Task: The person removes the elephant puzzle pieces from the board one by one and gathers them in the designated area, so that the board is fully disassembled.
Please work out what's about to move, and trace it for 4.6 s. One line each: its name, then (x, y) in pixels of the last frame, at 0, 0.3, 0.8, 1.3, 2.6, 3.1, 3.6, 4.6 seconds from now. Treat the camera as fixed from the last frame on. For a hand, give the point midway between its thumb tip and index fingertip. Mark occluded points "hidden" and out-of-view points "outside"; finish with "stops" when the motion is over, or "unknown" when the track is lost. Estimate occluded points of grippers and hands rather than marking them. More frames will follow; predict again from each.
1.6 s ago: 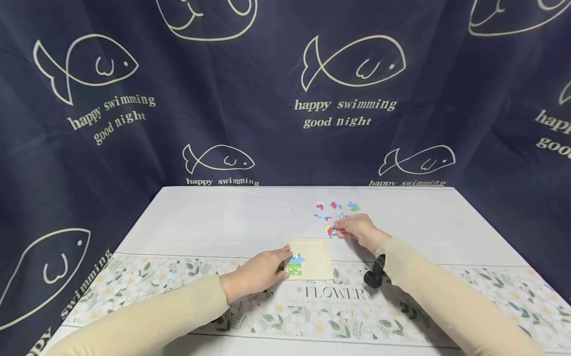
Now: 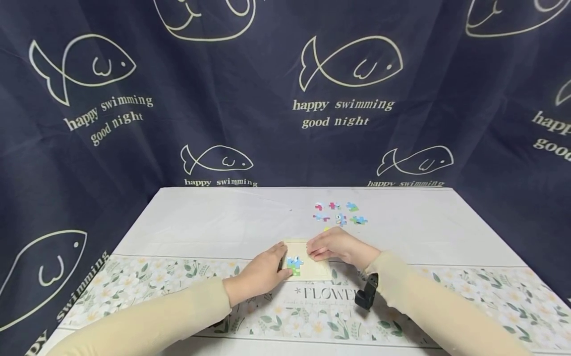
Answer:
light blue puzzle piece: (294, 262) (294, 262) (292, 263) (291, 263) (305, 247) (323, 235) (341, 233) (351, 234)
right hand: (314, 248) (306, 254) (300, 260) (299, 264) (314, 245) (332, 233) (350, 230) (363, 228)

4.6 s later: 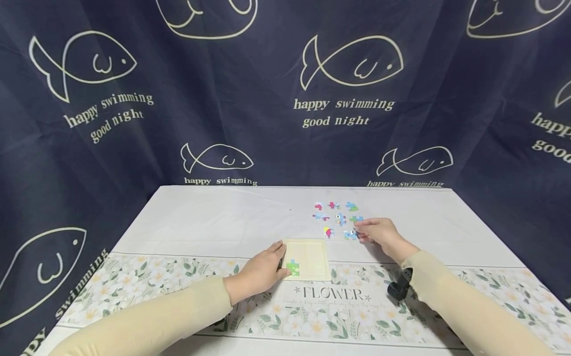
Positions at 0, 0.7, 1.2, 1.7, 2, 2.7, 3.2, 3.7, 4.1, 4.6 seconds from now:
green puzzle piece: (293, 268) (293, 268) (293, 268) (293, 268) (293, 268) (292, 269) (296, 264) (305, 256) (327, 245) (360, 237)
right hand: (362, 228) (343, 233) (326, 240) (306, 255) (302, 259) (301, 263) (304, 258) (314, 249) (336, 238) (366, 232)

